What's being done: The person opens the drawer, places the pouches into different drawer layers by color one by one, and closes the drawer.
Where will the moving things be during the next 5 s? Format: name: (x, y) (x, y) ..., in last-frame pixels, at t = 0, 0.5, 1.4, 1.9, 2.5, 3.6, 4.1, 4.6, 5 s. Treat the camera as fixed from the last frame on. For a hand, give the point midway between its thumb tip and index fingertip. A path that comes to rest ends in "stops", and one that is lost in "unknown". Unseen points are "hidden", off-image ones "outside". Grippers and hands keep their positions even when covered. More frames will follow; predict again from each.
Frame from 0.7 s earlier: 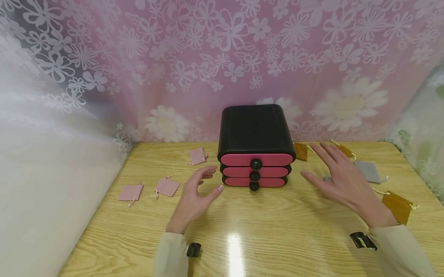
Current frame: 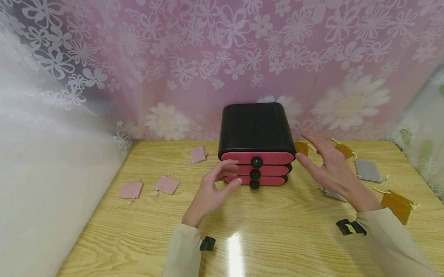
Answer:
left hand: (244, 172) (256, 170) (262, 162) (262, 162) (263, 163) (263, 166) (263, 170) (263, 175) (264, 179)
right hand: (302, 145) (295, 136) (287, 129) stops

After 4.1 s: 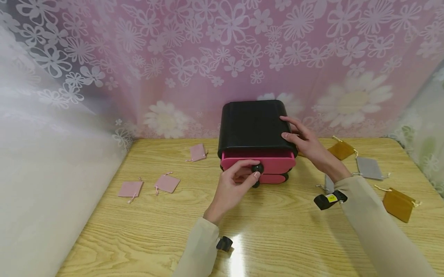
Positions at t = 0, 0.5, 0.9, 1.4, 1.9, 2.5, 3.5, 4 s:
pink drawer with black knob: (258, 162) (258, 163) (259, 164) (259, 166) (259, 168) (260, 169) stops
left hand: (263, 169) (263, 174) (264, 178) (264, 183) (264, 188) (264, 192) (263, 197) (257, 196)

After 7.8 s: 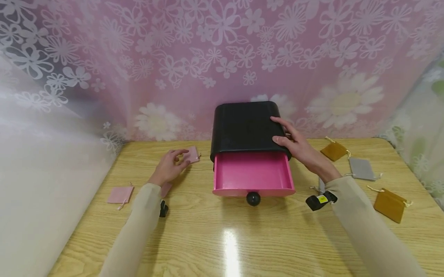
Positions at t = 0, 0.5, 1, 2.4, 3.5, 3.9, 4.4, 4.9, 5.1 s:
pink drawstring pouch: (191, 155) (192, 155) (191, 156) (190, 160) (191, 162) (192, 157) (194, 143) (214, 151) (221, 154)
left hand: (194, 156) (195, 158) (194, 160) (193, 163) (194, 165) (194, 160) (196, 151) (213, 159) (220, 164)

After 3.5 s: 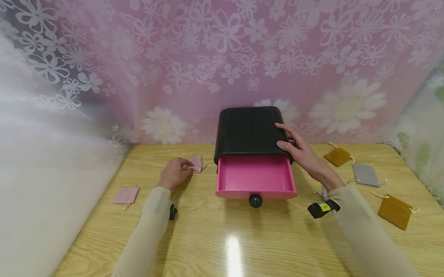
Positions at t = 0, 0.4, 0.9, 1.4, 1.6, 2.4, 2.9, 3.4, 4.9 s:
pink drawstring pouch: (196, 164) (196, 159) (199, 145) (217, 153) (224, 156) (242, 169) (244, 172) (241, 178) (241, 178)
left hand: (198, 167) (198, 162) (201, 153) (217, 161) (223, 165) (241, 177) (243, 178) (242, 177) (213, 174)

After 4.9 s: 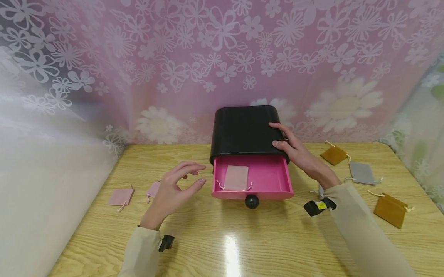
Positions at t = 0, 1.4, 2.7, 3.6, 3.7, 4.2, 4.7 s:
pink drawstring pouch: (155, 189) (161, 191) (162, 190) (184, 164) (186, 163) (194, 161) (209, 162)
left hand: (209, 175) (171, 192) (172, 191) (187, 169) (189, 169) (195, 169) (209, 172)

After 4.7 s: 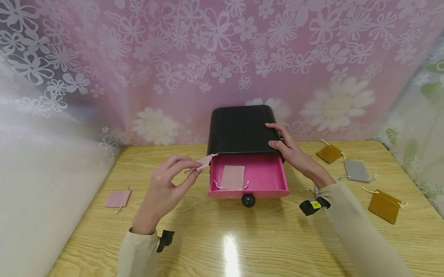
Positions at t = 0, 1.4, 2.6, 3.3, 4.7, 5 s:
pink drawstring pouch: (204, 162) (238, 166) (246, 177) stops
left hand: (205, 171) (239, 173) (224, 171) (214, 170) (175, 171) (159, 172)

